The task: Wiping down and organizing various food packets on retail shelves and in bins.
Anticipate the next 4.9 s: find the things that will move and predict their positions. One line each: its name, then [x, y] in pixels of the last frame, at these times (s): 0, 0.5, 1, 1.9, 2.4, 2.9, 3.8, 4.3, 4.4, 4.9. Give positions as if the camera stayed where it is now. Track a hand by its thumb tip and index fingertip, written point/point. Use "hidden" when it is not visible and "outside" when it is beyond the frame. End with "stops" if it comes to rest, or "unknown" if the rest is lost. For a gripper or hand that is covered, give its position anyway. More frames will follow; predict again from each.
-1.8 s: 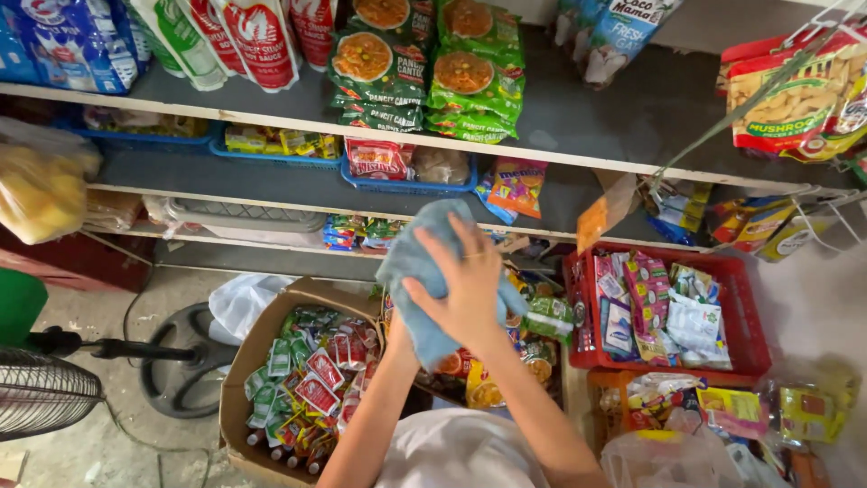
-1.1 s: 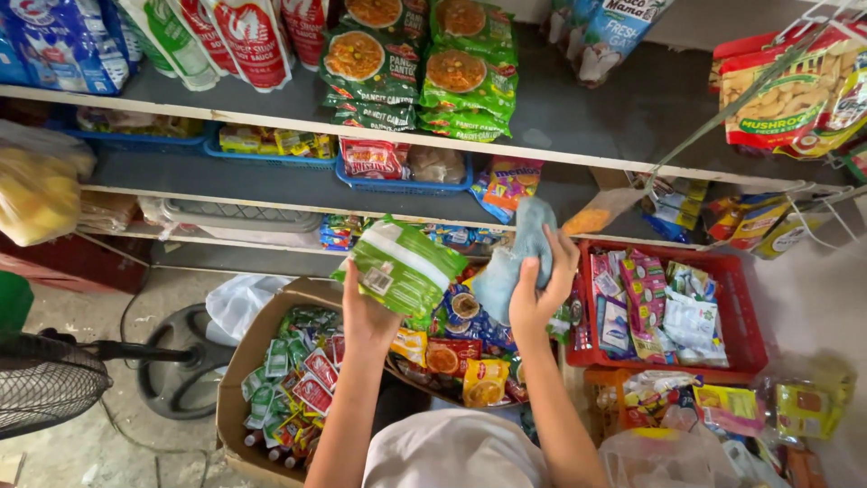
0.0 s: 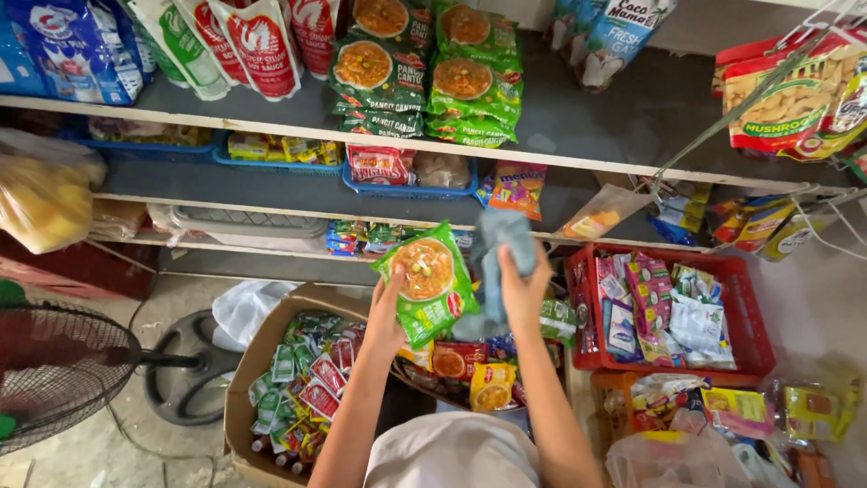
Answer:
blue-grey cleaning cloth: [499, 264] [430, 266] [484, 269] [510, 237] [492, 189] [502, 212] [491, 306] [515, 371] [522, 362] [519, 391]
light green pancit canton packet: [429, 283] [431, 283] [432, 282] [477, 151] [469, 73] [473, 71] [484, 63] stops
dark green pancit canton packet: [540, 367] [540, 367] [540, 367] [540, 367] [540, 367] [540, 367] [540, 367] [545, 334] [546, 330] [549, 315]
left hand: [398, 269]/[406, 264] [405, 281]/[425, 262] [380, 276]/[412, 258] [457, 189]/[416, 151] [453, 92]/[414, 60] [453, 91]/[422, 63] [484, 318]/[485, 305] [519, 331]/[515, 334] [522, 336]/[520, 338] [526, 353]/[529, 359]
right hand: [499, 247]/[504, 238] [414, 277]/[420, 233] [485, 247]/[500, 215] [528, 191]/[523, 191] [507, 135]/[518, 106] [524, 168]/[522, 149] [506, 288]/[508, 283] [538, 345]/[533, 345] [533, 345]/[531, 345] [513, 368]/[532, 358]

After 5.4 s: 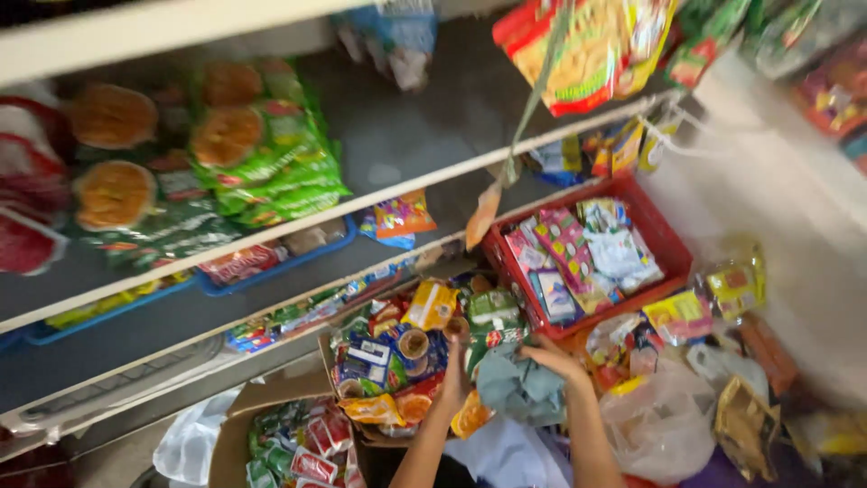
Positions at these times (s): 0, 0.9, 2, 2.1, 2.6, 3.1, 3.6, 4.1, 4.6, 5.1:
blue-grey cleaning cloth: [519, 385] [299, 409] [286, 430] [294, 416] [416, 312] [342, 418] [370, 361] [269, 429] [281, 395] [315, 383]
dark green pancit canton packet: [493, 329] hidden [315, 446] [327, 442] [352, 460] [343, 449] [370, 436] [313, 406] [268, 382] [301, 374]
left hand: [456, 339]/[473, 340] [327, 377]/[330, 335] [332, 476]/[307, 437] [339, 476]/[321, 450] outside/[315, 443] [334, 460]/[302, 414] [354, 457]/[328, 408] [299, 391]/[299, 360] [258, 402]/[276, 366] [280, 393]/[304, 363]
right hand: [519, 348]/[516, 342] [276, 444]/[250, 415] [278, 434]/[287, 399] [289, 410]/[308, 383] [412, 268]/[413, 263] [321, 418]/[343, 388] [354, 347]/[383, 335] outside/[272, 404] [315, 409]/[298, 370] [329, 416]/[332, 363]

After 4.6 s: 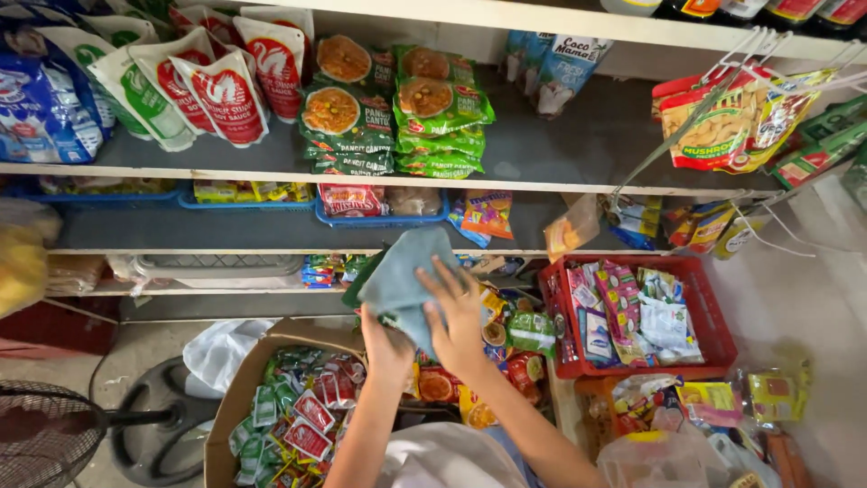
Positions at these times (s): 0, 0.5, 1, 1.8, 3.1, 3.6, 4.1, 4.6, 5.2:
blue-grey cleaning cloth: [410, 282] [427, 289] [478, 273] [423, 288] [498, 270] [454, 282] [519, 260] [408, 290] [460, 277]
dark green pancit canton packet: [373, 287] [391, 297] [435, 315] hidden [415, 303] [429, 332] [424, 328] [411, 320] [397, 310]
left hand: [372, 293]/[389, 274] [384, 296]/[399, 287] [444, 331]/[428, 303] [404, 306]/[409, 282] [378, 310]/[396, 286] [436, 346]/[434, 317] [417, 341]/[419, 323] [391, 310]/[406, 288] [391, 321]/[388, 302]
right hand: [430, 300]/[426, 270] [427, 317]/[444, 280] [506, 264]/[492, 252] [397, 330]/[393, 287] [516, 256]/[518, 248] [467, 272]/[467, 282] [569, 232]/[546, 256] [404, 314]/[418, 267] [467, 257]/[471, 245]

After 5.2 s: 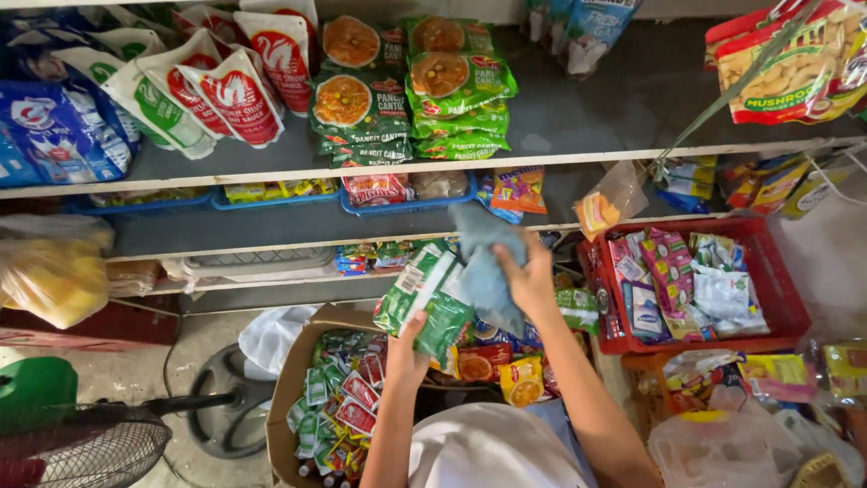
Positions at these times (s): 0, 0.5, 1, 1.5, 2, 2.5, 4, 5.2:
blue-grey cleaning cloth: [488, 267] [428, 304] [497, 266] [500, 268] [425, 313] [457, 261] [484, 280] [411, 192]
dark green pancit canton packet: [425, 302] [441, 284] [459, 263] [459, 293] [450, 292] [441, 291] [391, 230] [369, 102]
left hand: [420, 314]/[416, 294] [385, 312]/[409, 288] [403, 300]/[418, 275] [440, 309]/[440, 292] [405, 303]/[427, 281] [400, 303]/[423, 288] [365, 265]/[345, 254] [345, 118]/[320, 111]
right hand: [495, 246]/[499, 232] [412, 341]/[424, 270] [496, 259]/[502, 241] [510, 260]/[513, 248] [406, 350]/[413, 289] [456, 259]/[479, 232] [484, 260]/[489, 237] [406, 157]/[413, 120]

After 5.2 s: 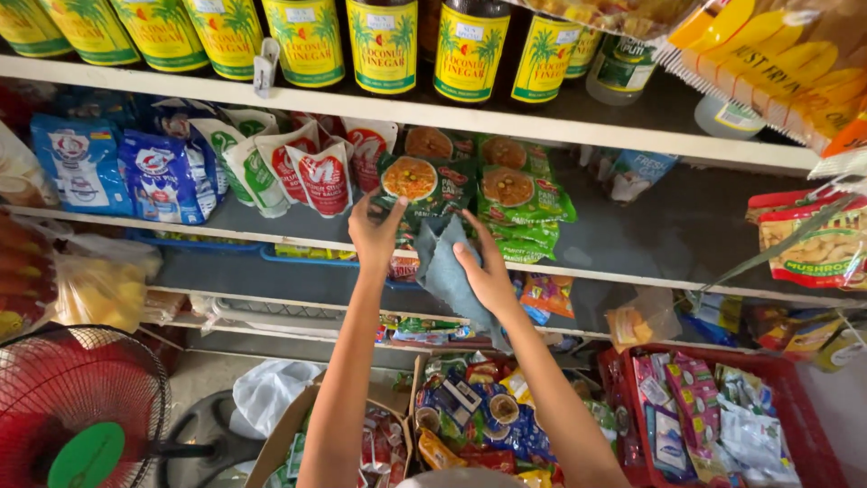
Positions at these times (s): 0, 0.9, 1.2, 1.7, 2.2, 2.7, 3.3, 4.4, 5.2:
blue-grey cleaning cloth: [452, 275] [580, 384] [594, 428] [624, 453] [594, 463] [544, 466] hidden [621, 402] [532, 326]
dark green pancit canton packet: [424, 187] [420, 167] stops
light green pancit canton packet: [583, 413] [583, 413] [583, 413] [583, 413] [583, 413] [562, 401] [576, 402] [474, 382] [490, 389]
left hand: [405, 200]/[383, 189] [445, 336]/[442, 326] [469, 376]/[473, 375] [504, 403]/[503, 408] [547, 420]/[548, 431] [556, 405]/[542, 374] [582, 418]/[564, 397] [470, 379]/[468, 364] [459, 380]/[486, 364]
right hand: [455, 243]/[465, 211] [574, 367]/[588, 350] [605, 401]/[613, 395] [640, 436]/[645, 432] [600, 441]/[613, 437] [549, 432]/[567, 420] [553, 432]/[588, 406] [625, 397]/[640, 357] [523, 335]/[548, 303]

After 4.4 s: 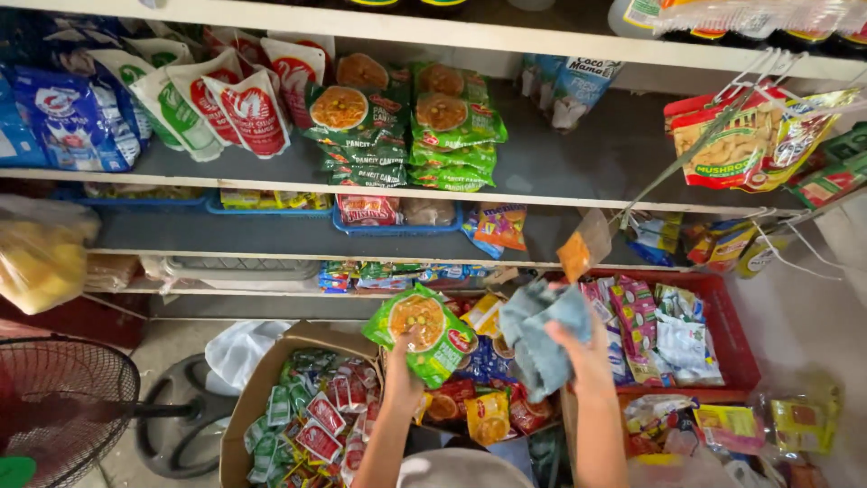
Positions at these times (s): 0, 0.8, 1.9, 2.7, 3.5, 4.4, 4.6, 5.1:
blue-grey cleaning cloth: [542, 332] [457, 275] [457, 306] [398, 292] [446, 292] [391, 307] [430, 279] [390, 305]
light green pancit canton packet: [421, 333] [429, 339] [406, 349] [378, 334] [379, 325] [376, 330] [383, 321] [354, 323]
left hand: [415, 331]/[415, 318] [401, 333]/[426, 315] [355, 342]/[389, 320] [369, 328]/[380, 313] [352, 322]/[369, 306] [369, 326]/[386, 306] [364, 321]/[385, 308] [370, 329]/[385, 307]
right hand: [544, 327]/[558, 292] [451, 285]/[469, 253] [455, 284]/[463, 271] [396, 298]/[407, 260] [473, 266]/[465, 265] [398, 328]/[392, 313] [431, 287]/[434, 262] [369, 314]/[366, 283]

